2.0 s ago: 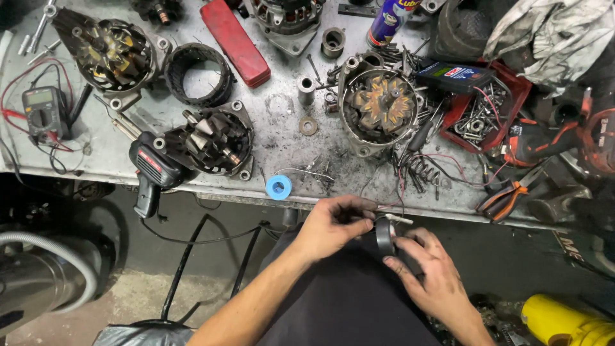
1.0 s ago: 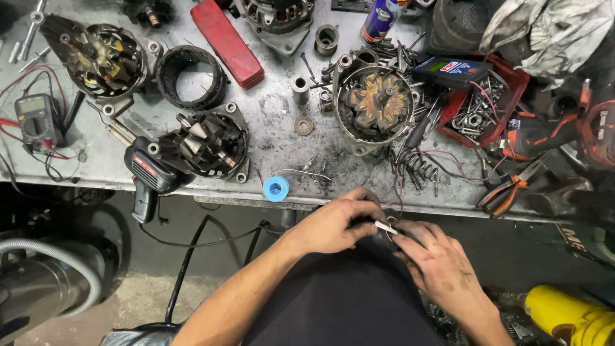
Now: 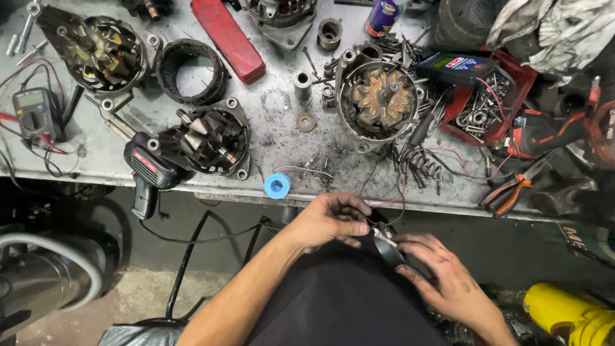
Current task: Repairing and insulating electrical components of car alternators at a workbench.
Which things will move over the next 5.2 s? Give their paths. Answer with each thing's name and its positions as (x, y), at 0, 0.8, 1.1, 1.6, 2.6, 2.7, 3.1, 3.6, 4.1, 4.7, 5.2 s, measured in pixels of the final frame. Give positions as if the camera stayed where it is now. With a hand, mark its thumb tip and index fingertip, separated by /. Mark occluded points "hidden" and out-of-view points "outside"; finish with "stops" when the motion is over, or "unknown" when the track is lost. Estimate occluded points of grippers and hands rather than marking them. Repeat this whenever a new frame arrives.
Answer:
black electrical tape roll: (386, 248) (383, 243) (380, 252) (381, 238) (385, 206) (379, 205) (381, 206) (382, 203) (383, 231) (393, 226) (381, 196)
metal alligator clip with thin wire: (381, 235) (381, 215) (387, 229) (394, 230) (401, 229) (396, 223) (390, 219) (386, 218) (378, 208) (384, 220) (392, 222)
left hand: (364, 228)/(368, 214) (363, 222)/(363, 214) (366, 230)/(369, 220) (355, 240)/(371, 207) (371, 243)/(374, 237) (368, 241)/(371, 236) (366, 236)/(366, 226) (365, 229)/(369, 210) (356, 223)/(361, 203) (366, 238)/(376, 214) (366, 229)/(354, 226)
right hand: (401, 273)/(398, 249) (392, 274)/(392, 247) (386, 285)/(399, 252) (392, 277)/(390, 243) (406, 244)/(398, 185) (392, 243)/(385, 187) (388, 228)/(392, 210) (392, 227)/(393, 211) (377, 261)/(395, 223) (385, 233)/(409, 205) (411, 228)/(398, 167)

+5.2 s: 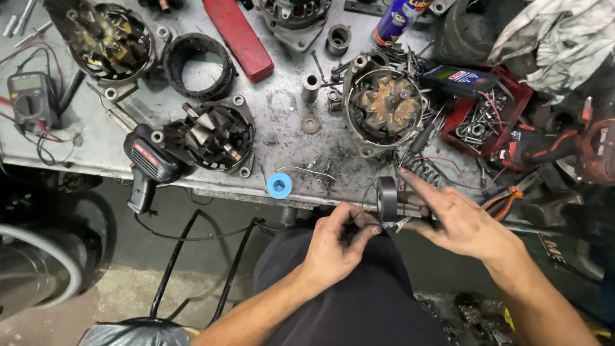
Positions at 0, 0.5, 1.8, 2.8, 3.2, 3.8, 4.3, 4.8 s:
black electrical tape roll: (386, 199) (384, 195) (377, 239) (387, 217) (385, 227) (383, 194) (383, 223) (371, 195)
metal alligator clip with thin wire: (400, 224) (397, 224) (377, 211) (372, 212) (398, 196) (398, 198) (399, 199) (396, 210)
left hand: (373, 230)/(362, 226) (376, 233)/(381, 210) (359, 220)/(361, 211) (369, 222)/(373, 197) (374, 210)/(383, 214) (369, 225)/(376, 209) (374, 213)/(380, 208) (372, 229)/(381, 217)
right hand: (414, 233)/(406, 171) (398, 234)/(388, 201) (379, 272)/(393, 248) (380, 251)/(410, 236) (383, 267)/(413, 255) (375, 217)/(412, 218) (381, 262)/(404, 241) (362, 215)/(380, 188)

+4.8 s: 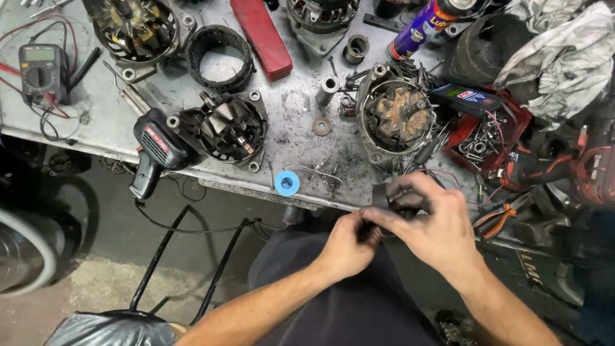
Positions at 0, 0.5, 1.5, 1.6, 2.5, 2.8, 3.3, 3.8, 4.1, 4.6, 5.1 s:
black electrical tape roll: (381, 200) (371, 207) (399, 194) (402, 193) (398, 217) (396, 219) (396, 225) (395, 248) stops
metal alligator clip with thin wire: (399, 219) (396, 229) (411, 227) (407, 224) (371, 200) (372, 205) (374, 213) (384, 227) (386, 228) (385, 236) (386, 235)
left hand: (375, 235)/(385, 224) (379, 237)/(383, 231) (404, 241)/(403, 210) (404, 240)/(406, 212) (382, 204)/(378, 200) (384, 220)/(378, 205) (370, 228)/(373, 213) (375, 237)/(382, 225) (378, 238)/(383, 224) (373, 244)/(376, 234) (372, 245)/(383, 232)
right hand: (372, 219)/(391, 195) (425, 229)/(387, 192) (413, 236)/(409, 202) (414, 235)/(411, 200) (399, 236)/(403, 217) (395, 235)/(400, 217) (397, 247)/(406, 229) (384, 258)/(389, 233) (383, 265)/(385, 229) (381, 247)/(394, 218) (381, 248)/(386, 226)

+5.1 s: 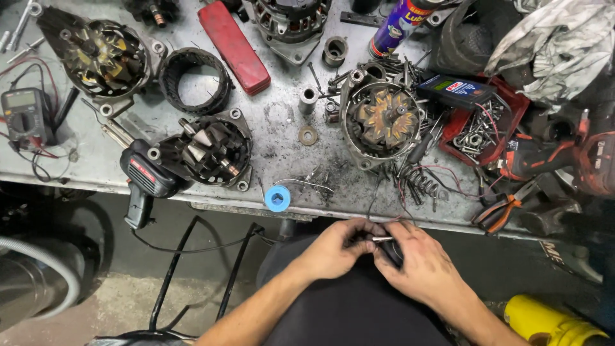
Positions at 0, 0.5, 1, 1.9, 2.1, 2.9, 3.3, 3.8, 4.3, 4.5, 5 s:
black electrical tape roll: (390, 252) (392, 250) (389, 259) (399, 270) (393, 263) (399, 246) (400, 238) (400, 256) (396, 257) (394, 257) (389, 258)
metal alligator clip with thin wire: (381, 238) (380, 236) (378, 232) (388, 243) (381, 233) (381, 224) (380, 225) (382, 242) (379, 218) (363, 222) (378, 234)
left hand: (368, 250)/(379, 236) (369, 240)/(370, 231) (362, 235)/(368, 228) (386, 250)/(392, 240) (377, 238)/(378, 232) (376, 232)/(374, 225) (382, 249)/(381, 231) (372, 253)/(378, 243) (374, 224)/(378, 220) (362, 228)/(366, 224) (368, 234)/(374, 231)
right hand: (376, 253)/(380, 229) (376, 254)/(378, 233) (375, 261)/(379, 233) (384, 273)/(389, 249) (377, 266)/(385, 238) (397, 255)/(393, 240) (387, 232)/(392, 227) (388, 253)/(392, 243) (385, 235)/(390, 226) (373, 244)/(376, 234) (384, 259)/(390, 255)

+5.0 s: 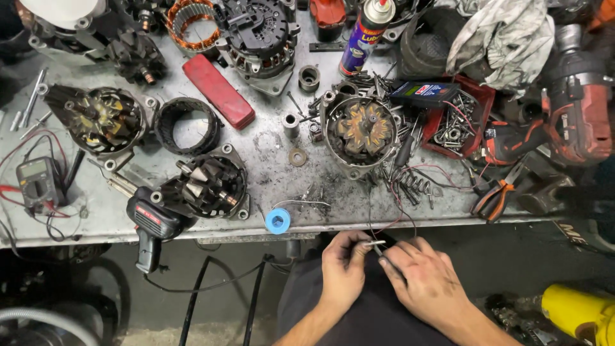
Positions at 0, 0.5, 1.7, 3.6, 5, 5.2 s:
black electrical tape roll: (389, 264) (392, 258) hidden hidden (445, 176) (445, 176)
metal alligator clip with thin wire: (374, 243) (377, 242) (370, 281) (358, 281) (391, 231) (391, 229)
left hand: (365, 245)/(369, 240) (375, 267)/(377, 237) (399, 281)/(361, 290) (393, 280)/(371, 282) (383, 245)/(390, 240) (380, 245)/(388, 239)
right hand: (384, 266)/(389, 261) (385, 256)/(379, 241) (403, 282)/(403, 271) unknown

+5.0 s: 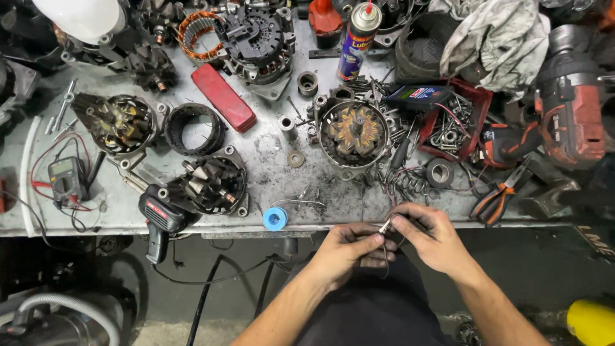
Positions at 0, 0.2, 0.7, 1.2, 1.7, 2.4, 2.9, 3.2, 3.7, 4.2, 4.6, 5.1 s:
black electrical tape roll: (439, 173) (439, 173) (439, 173) (439, 173) (443, 171) (423, 185) (400, 204) (403, 208) (405, 207) (402, 201) (414, 197) (414, 199)
metal alligator clip with thin wire: (385, 227) (386, 224) (383, 226) (375, 231) (352, 183) hidden hidden hidden hidden hidden hidden hidden
thin metal blade: hidden hidden hidden hidden hidden hidden hidden hidden hidden (530, 202) (428, 205) (427, 208)
left hand: (377, 239)/(385, 236) (374, 240)/(384, 234) (375, 244)/(381, 243) (374, 247)/(376, 243) (352, 199)/(347, 202) (382, 189)/(370, 174) (399, 206)/(393, 200) (401, 211)/(397, 205) (407, 216)/(400, 205) (400, 202)/(400, 187) (414, 206)/(414, 182) (415, 208)/(413, 183)
right hand: (396, 221)/(388, 223) (396, 221)/(387, 221) (393, 224)/(386, 220) (387, 231)/(383, 227) (443, 184)/(447, 177) (444, 197)/(432, 185) (482, 197)/(494, 186) (476, 192)/(484, 178) (472, 187)/(489, 160) (543, 222)/(548, 223) (439, 221)/(433, 207) (430, 219)/(428, 204)

